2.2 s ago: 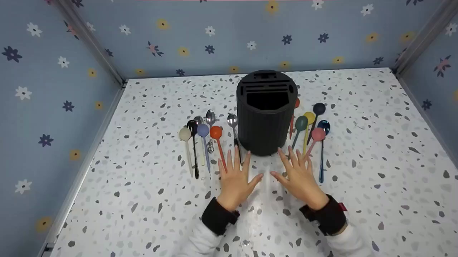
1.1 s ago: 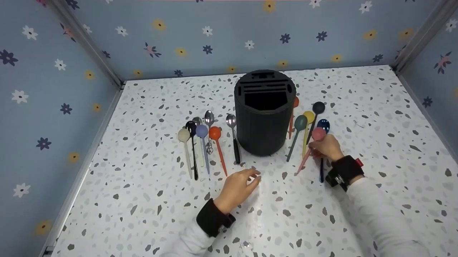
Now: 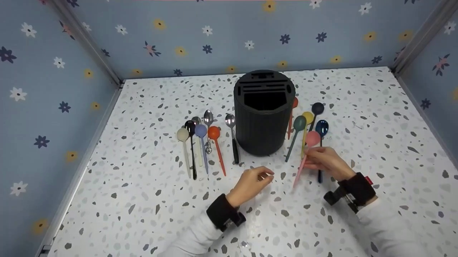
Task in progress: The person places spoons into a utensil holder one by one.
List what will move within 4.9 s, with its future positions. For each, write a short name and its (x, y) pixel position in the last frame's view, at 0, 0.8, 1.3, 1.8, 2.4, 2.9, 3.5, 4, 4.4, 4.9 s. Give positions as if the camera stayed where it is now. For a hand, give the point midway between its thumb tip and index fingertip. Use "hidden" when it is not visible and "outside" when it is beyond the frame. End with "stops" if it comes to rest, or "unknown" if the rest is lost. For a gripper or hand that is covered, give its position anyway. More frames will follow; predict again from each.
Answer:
pink plastic spoon: (305, 158) (293, 168) (294, 164) (296, 150) (297, 135) (298, 114) (300, 78) (296, 60) (295, 58) (292, 64)
left hand: (268, 172) (283, 179) (285, 175) (287, 165) (285, 151) (286, 132) (285, 100) (282, 82) stops
right hand: (299, 150) (289, 158) (290, 153) (293, 139) (293, 124) (295, 103) (294, 68) (291, 49) (289, 47) (287, 55)

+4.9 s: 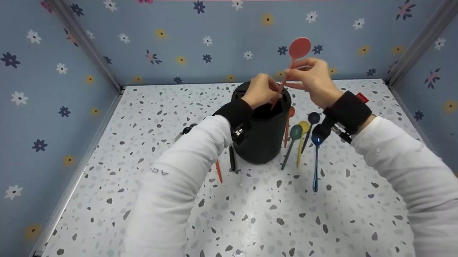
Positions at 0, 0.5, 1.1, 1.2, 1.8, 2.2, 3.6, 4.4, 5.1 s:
pink plastic spoon: (288, 74) (284, 83) (278, 104) stops
left hand: (276, 92) (275, 90) (266, 86) (264, 86) (261, 104) (265, 130) (268, 169) (272, 176) (275, 181)
right hand: (282, 66) (282, 73) (291, 79) (296, 80) (306, 99) (310, 115) (315, 142) (312, 147) (310, 151)

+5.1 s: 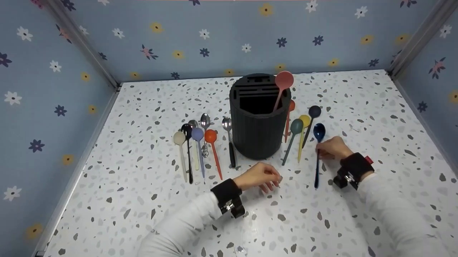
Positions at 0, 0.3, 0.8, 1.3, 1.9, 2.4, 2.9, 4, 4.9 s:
shiny blue metal spoon: (318, 155) (317, 156) (310, 157) (301, 162) (292, 168) (292, 168) (296, 161) (300, 142) (304, 115)
left hand: (275, 177) (276, 177) (276, 176) (278, 177) (281, 180) (282, 182) (285, 176) (288, 160) (289, 133)
right hand: (311, 146) (311, 146) (305, 148) (297, 152) (288, 156) (287, 156) (291, 149) (298, 127) (301, 99)

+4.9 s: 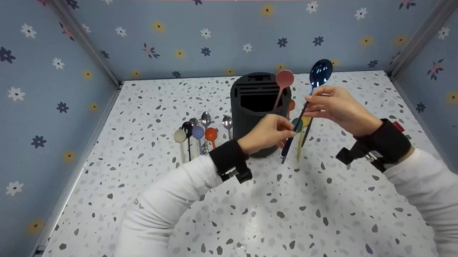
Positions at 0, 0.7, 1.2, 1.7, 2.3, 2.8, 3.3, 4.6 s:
shiny blue metal spoon: (304, 109) (303, 85) (301, 70) (299, 56) (290, 52) (282, 59) (275, 77) (268, 90)
left hand: (289, 131) (285, 110) (282, 96) (281, 83) (275, 79) (272, 80) (270, 79) (264, 86)
right hand: (301, 96) (300, 74) (298, 59) (297, 45) (286, 43) (279, 47) (274, 56) (300, 94)

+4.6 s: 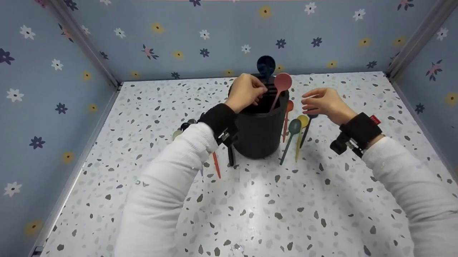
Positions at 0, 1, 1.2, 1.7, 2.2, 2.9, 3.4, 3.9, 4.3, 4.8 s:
shiny blue metal spoon: (266, 91) (244, 93) stops
green plastic spoon: (289, 141) (289, 141) (289, 141) (289, 141) (288, 141) (287, 141) (287, 144) (284, 152) stops
left hand: (262, 87) (262, 110) (267, 121) (275, 145) (273, 155) (271, 160) (270, 161) (273, 160) (276, 164) (279, 166)
right hand: (298, 95) (297, 127) (294, 129) (289, 131) (286, 134) (284, 134) (284, 138) (281, 143) (283, 147) (283, 147)

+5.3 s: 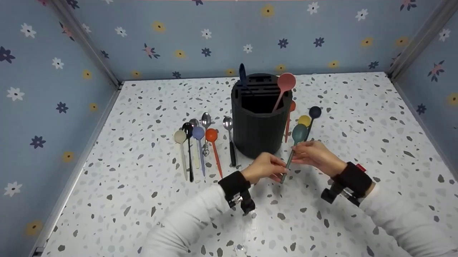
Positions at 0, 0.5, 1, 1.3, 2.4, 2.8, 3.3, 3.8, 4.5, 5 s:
green plastic spoon: (292, 153) (295, 150) (298, 144) (300, 140) (302, 114) (301, 100) (299, 78) (297, 67) (290, 67) (288, 72)
left hand: (283, 167) (286, 165) (288, 159) (289, 155) (289, 131) (287, 117) (282, 99) (279, 86) (274, 84) (274, 82)
right hand: (289, 145) (292, 142) (293, 136) (294, 132) (299, 105) (298, 90) (296, 68) (294, 58) (287, 59) (288, 65)

